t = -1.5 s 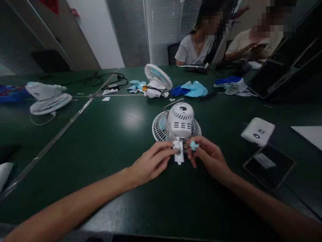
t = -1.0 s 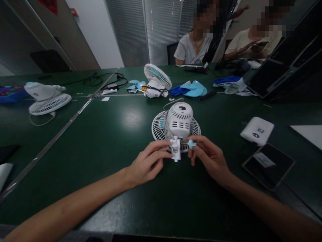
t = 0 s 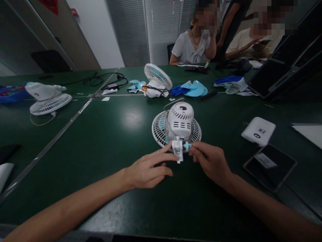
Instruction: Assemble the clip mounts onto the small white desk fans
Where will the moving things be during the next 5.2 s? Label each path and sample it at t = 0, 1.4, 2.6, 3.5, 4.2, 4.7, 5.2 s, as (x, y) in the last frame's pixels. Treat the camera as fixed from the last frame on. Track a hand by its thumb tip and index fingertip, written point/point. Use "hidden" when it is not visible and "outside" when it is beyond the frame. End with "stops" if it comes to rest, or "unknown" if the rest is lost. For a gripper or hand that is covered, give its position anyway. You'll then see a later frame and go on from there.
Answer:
left hand: (163, 170)/(171, 176) (173, 149)/(174, 147) (177, 161)/(171, 144) (173, 161)/(175, 145) stops
right hand: (192, 149)/(189, 153) (190, 153)/(187, 145) (185, 153)/(185, 143) (186, 151)/(184, 150) (188, 153)/(185, 144) (186, 151)/(185, 144) (188, 145)/(188, 151)

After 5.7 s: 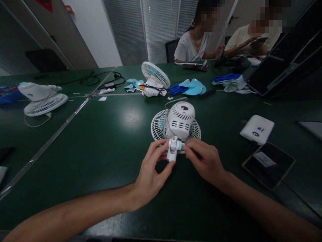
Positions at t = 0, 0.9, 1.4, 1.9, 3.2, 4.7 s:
small white desk fan: (178, 124) (177, 124) (159, 119) (102, 100) (101, 99) (191, 135)
white plastic clip mount: (172, 151) (155, 140) (132, 117) (82, 110) (104, 122) (163, 157)
light blue knob screw: (181, 146) (160, 136) (134, 116) (86, 108) (123, 113) (172, 163)
left hand: (172, 162)/(174, 144) (153, 150)/(164, 131) (138, 120)/(139, 115) (93, 111)/(84, 106) (97, 109)/(91, 109) (165, 160)/(171, 148)
right hand: (185, 149)/(184, 153) (189, 148)/(184, 150) (189, 151)/(184, 153) (189, 153)/(183, 154) (187, 154)/(182, 156) (178, 169)/(171, 158)

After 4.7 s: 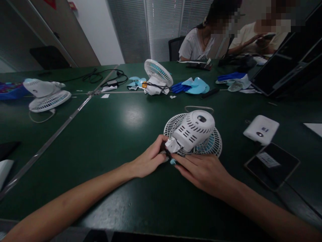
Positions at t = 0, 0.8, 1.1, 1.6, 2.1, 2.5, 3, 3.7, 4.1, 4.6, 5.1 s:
white plastic clip mount: (165, 155) (159, 149) (163, 146) (166, 144) (173, 152) (174, 154) (176, 157) (175, 155) (176, 156) (175, 155) (175, 153)
light blue knob screw: (173, 161) (172, 164) (174, 161) (181, 154) (182, 153) (180, 154) (183, 157) (182, 154) stops
left hand: (167, 158)/(173, 146) (163, 154)/(161, 145) (167, 150)/(163, 138) (169, 150)/(168, 140) (174, 159)/(173, 147) (175, 163)/(174, 149) (177, 169)/(176, 152) (175, 167)/(174, 150) stops
right hand: (179, 167)/(173, 156) (178, 170)/(176, 163) (183, 167)/(176, 160) (188, 158)/(183, 150) (190, 158)/(184, 150) (189, 159)/(182, 153) (188, 157)/(193, 163) (189, 157)/(190, 156) (190, 159)/(190, 160) (191, 160)/(188, 155) (192, 159)/(187, 153)

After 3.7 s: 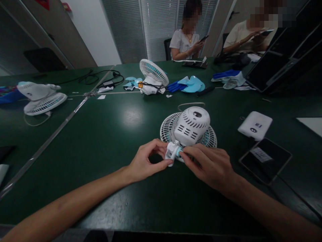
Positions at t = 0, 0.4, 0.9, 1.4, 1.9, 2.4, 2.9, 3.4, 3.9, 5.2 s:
small white desk fan: (190, 129) (190, 129) (190, 129) (190, 129) (190, 129) (190, 129) (189, 129) (190, 130) (189, 130) (88, 103)
white plastic clip mount: (171, 153) (171, 154) (170, 153) (170, 151) (170, 152) (170, 152) (162, 143) (157, 128) (157, 131) (65, 110)
light blue knob screw: (179, 152) (180, 154) (179, 152) (179, 152) (178, 151) (179, 151) (170, 143) (164, 136) (161, 136) (67, 111)
left hand: (171, 165)/(170, 149) (171, 166)/(171, 149) (170, 164)/(171, 148) (171, 164)/(171, 147) (170, 163)/(171, 147) (171, 163)/(171, 147) (163, 150)/(164, 138) (160, 131)/(160, 121) (167, 143)/(163, 129) (73, 112)/(65, 105)

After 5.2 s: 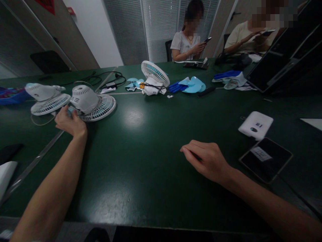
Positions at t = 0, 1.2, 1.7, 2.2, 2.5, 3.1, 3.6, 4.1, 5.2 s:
small white desk fan: (92, 103) (94, 101) (94, 101) (107, 101) (145, 107) (182, 127) stops
white plastic clip mount: (70, 110) hidden (98, 128) (107, 125) (133, 131) (155, 144) (148, 154) (150, 143) (170, 149)
light blue knob screw: (72, 111) hidden (101, 120) (123, 114) (139, 130) (160, 148) (158, 155) (159, 162) (186, 150)
left hand: (78, 112)/(70, 105) (92, 111)/(90, 102) (93, 109)/(82, 105) (109, 111)/(106, 110) (139, 119)/(136, 118) (157, 153)/(166, 131) (145, 157)/(150, 151) (152, 150)/(155, 141) (174, 163)/(167, 150)
right hand: (186, 151)/(182, 153) (184, 153)/(181, 156) (184, 153)/(181, 156) (183, 153)/(180, 156) (182, 150)/(176, 144) (173, 169)/(160, 157) (174, 168)/(159, 153) (174, 170)/(157, 157) (179, 155)/(190, 154)

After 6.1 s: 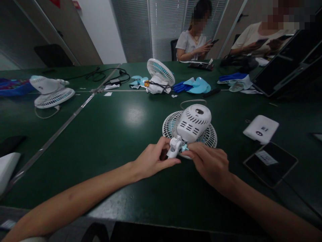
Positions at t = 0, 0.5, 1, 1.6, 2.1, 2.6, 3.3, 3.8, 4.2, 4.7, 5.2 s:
right hand: (187, 151)/(187, 153) (189, 150)/(187, 152) (191, 149)/(192, 150) (188, 154)/(187, 148) (187, 154)/(187, 148) (188, 151)/(193, 157) (193, 153)/(186, 150) (190, 154)/(189, 149) (189, 154)/(190, 152) (190, 155)/(188, 149) (193, 155)/(188, 151)

